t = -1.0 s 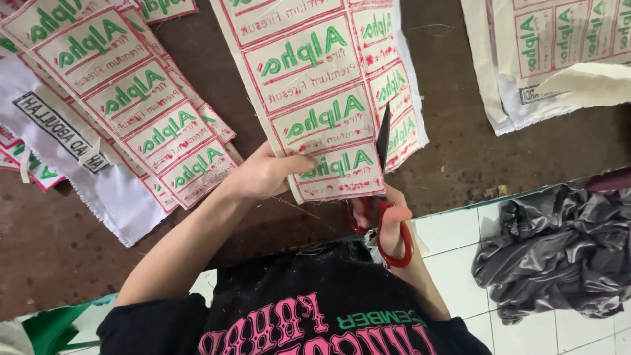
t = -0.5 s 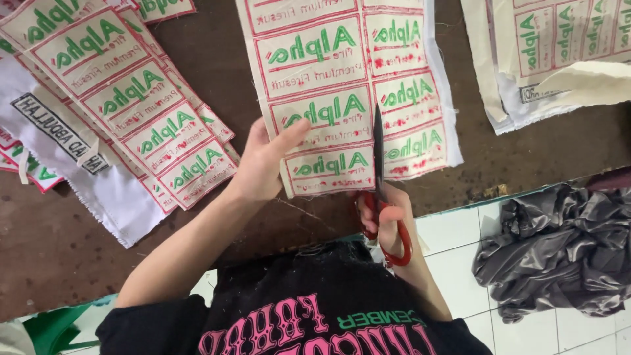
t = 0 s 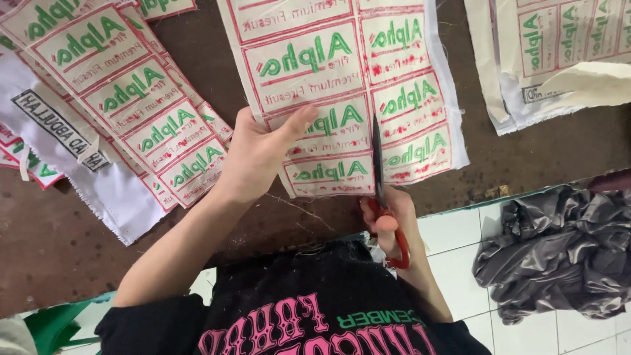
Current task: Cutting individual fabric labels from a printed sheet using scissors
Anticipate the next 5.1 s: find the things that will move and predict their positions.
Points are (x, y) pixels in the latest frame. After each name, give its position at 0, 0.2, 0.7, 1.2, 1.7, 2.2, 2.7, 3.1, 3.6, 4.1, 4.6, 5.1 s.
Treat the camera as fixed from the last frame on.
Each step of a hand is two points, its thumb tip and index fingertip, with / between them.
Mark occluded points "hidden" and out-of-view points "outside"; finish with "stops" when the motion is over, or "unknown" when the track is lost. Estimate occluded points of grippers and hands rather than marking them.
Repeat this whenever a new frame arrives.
red-handled scissors: (381, 199) (381, 200) (377, 198) (376, 198) (391, 200) (387, 185) (382, 178) (379, 173) (375, 172) (375, 170) (379, 177) (382, 180)
fabric sheet of green and red Alpha labels: (345, 94) (340, 95) (334, 98) (310, 93) (316, 92) (331, 97) (338, 95) (340, 95) (336, 91) (339, 92) (336, 95) (325, 94)
left hand: (321, 106)/(324, 97) (322, 111)/(329, 101) (315, 116)/(325, 100) (309, 113)/(319, 93) (317, 120)/(326, 98) (321, 120)/(332, 103) (320, 115)/(330, 105) (320, 123)/(329, 111) (313, 106)/(323, 104) (314, 117)/(322, 113) (308, 105)/(322, 108) (299, 119)/(312, 124)
right hand: (385, 228)/(364, 218) (402, 231)/(361, 221) (394, 228)/(359, 223) (391, 222)/(356, 225) (414, 227)/(373, 218) (417, 210)/(364, 207) (405, 202)/(359, 198) (399, 206)/(333, 158) (397, 207)/(352, 193) (396, 198)/(339, 175) (408, 209)/(356, 202) (416, 211)/(359, 209)

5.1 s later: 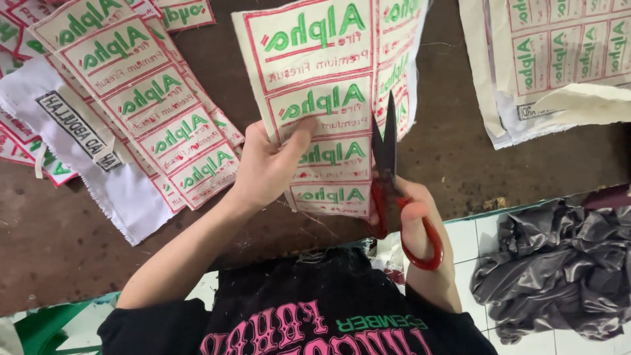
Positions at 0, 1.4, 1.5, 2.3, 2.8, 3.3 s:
red-handled scissors: (387, 184) (383, 155) (382, 155) (393, 142) (398, 125) (394, 111)
fabric sheet of green and red Alpha labels: (335, 104) (346, 100) (345, 100) (356, 120) (355, 126) (348, 131)
left hand: (310, 126)/(322, 131) (317, 125)/(329, 125) (316, 126)/(328, 126) (326, 145)/(334, 153) (332, 150)/(342, 153) (331, 147)/(340, 147)
right hand: (421, 212)/(364, 214) (411, 180)/(337, 141) (412, 183)/(338, 142) (421, 173)/(347, 142) (410, 146)/(347, 120) (422, 123)/(349, 92)

